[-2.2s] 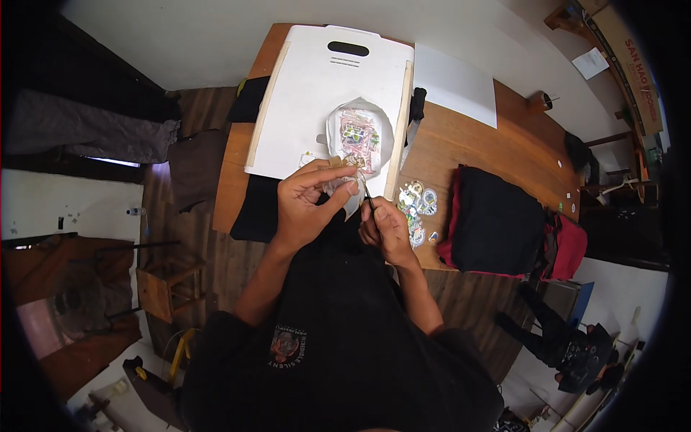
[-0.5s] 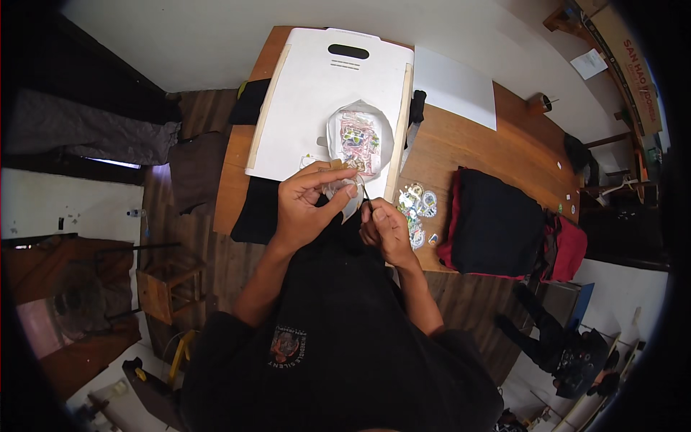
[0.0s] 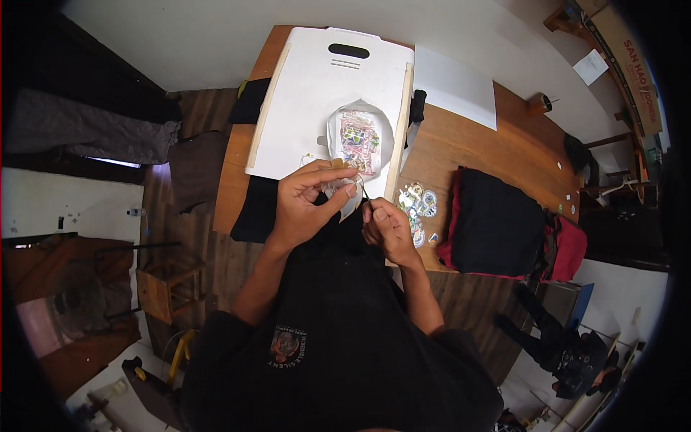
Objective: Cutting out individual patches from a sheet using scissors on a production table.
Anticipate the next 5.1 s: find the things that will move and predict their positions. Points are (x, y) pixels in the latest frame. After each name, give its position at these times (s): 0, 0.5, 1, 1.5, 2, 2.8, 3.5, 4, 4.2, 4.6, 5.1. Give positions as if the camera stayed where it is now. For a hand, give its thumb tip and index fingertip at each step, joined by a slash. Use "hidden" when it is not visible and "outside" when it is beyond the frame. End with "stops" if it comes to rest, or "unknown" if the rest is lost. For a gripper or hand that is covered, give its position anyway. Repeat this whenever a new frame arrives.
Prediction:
black thread snips: (369, 201) (370, 203) (370, 203) (370, 207) (370, 208) (370, 205) (370, 202) (370, 203) (370, 202) (370, 202) (389, 192)

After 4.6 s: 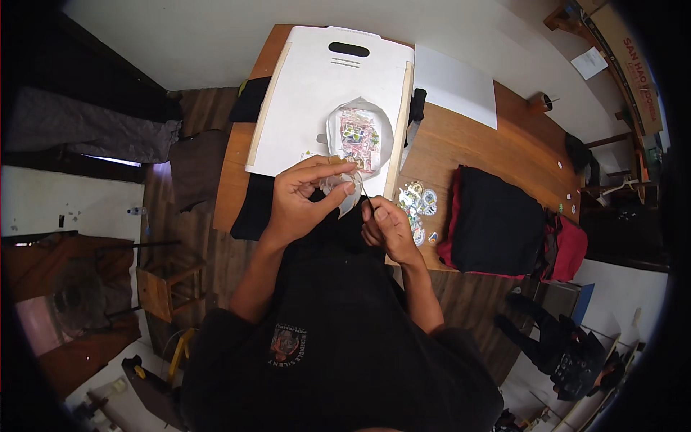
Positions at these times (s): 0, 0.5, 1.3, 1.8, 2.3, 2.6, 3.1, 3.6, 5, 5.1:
black thread snips: (369, 200) (389, 190) (395, 194) (394, 195) (395, 196) (394, 196) (383, 200) (377, 202) stops
white patch with gold outline: (344, 188) (349, 197) (349, 201) (348, 202) (349, 203) (349, 203) (348, 199) (347, 193) stops
left hand: (344, 186)/(349, 160) (349, 193)/(355, 169) (349, 201)/(356, 176) stops
right hand: (377, 205)/(360, 216) (371, 186)/(360, 189) (366, 197)/(357, 195) (365, 199)/(356, 196) (364, 202)/(358, 197) (363, 203)/(357, 199) (393, 197)/(360, 194) (383, 201)/(358, 203) stops

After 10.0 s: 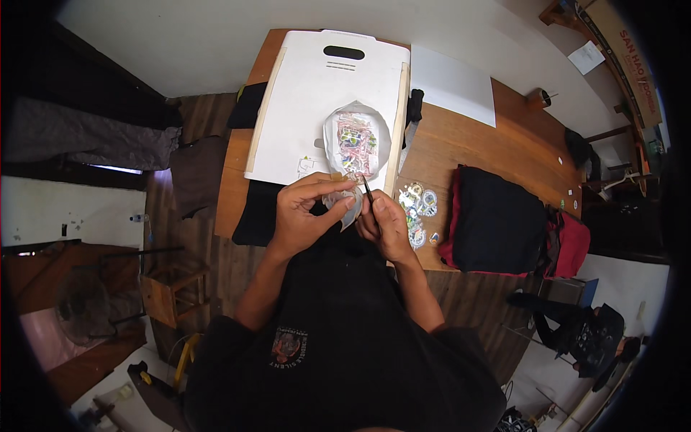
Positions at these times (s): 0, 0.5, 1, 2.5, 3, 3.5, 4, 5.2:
black thread snips: (370, 199) (370, 199) (371, 199) (370, 199) (382, 192) (386, 186) (380, 202) (339, 213)
white patch with gold outline: (345, 200) hidden hidden (346, 201) (348, 201) (352, 203) (342, 197) (303, 177)
right hand: (376, 196)/(357, 208) (376, 196)/(357, 209) (377, 195)/(358, 208) (376, 196)/(358, 209) (386, 186)/(364, 193) (363, 183)/(362, 184) (354, 200)/(355, 204) (342, 217)/(323, 219)

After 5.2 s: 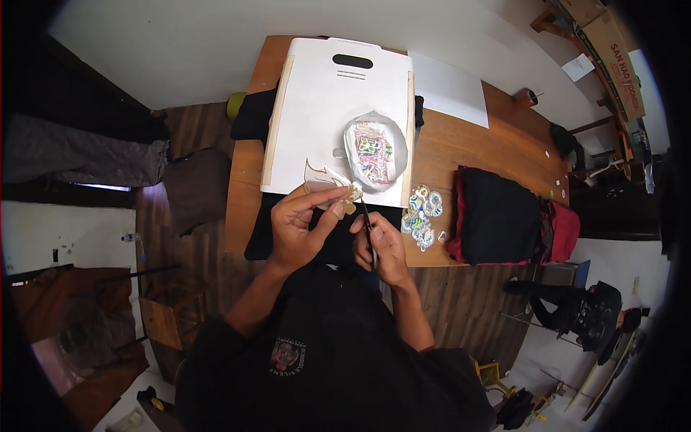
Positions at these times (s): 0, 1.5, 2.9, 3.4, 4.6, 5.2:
black thread snips: (367, 221) (362, 208) (362, 211) (356, 217) stops
white patch with gold outline: (333, 189) hidden (328, 174) (331, 175) (333, 177) (337, 169)
right hand: (372, 225)/(350, 228) (366, 211)/(347, 220) (366, 212)/(350, 223) (361, 220)/(346, 230) stops

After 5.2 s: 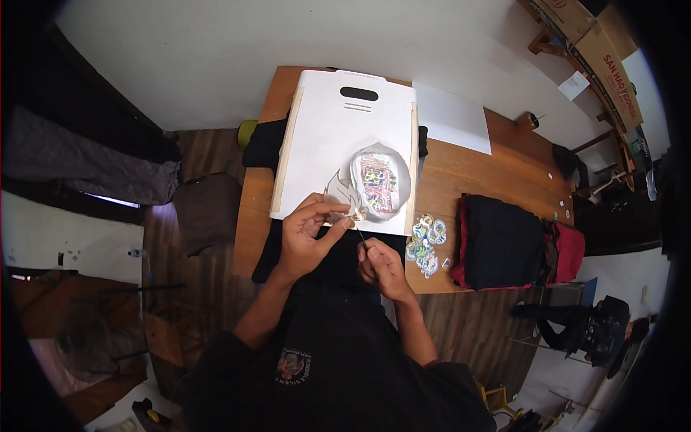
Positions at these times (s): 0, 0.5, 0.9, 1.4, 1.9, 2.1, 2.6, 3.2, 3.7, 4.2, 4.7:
black thread snips: (365, 245) (362, 242) (362, 242) (362, 242) (362, 242) (362, 242) (367, 240) (377, 233) (379, 232) (392, 227) (385, 231)
white patch with gold outline: (343, 199) (352, 197) (352, 199) (353, 202) (353, 201) (353, 201) (350, 198) (352, 202) (353, 203) (361, 212) (358, 215)

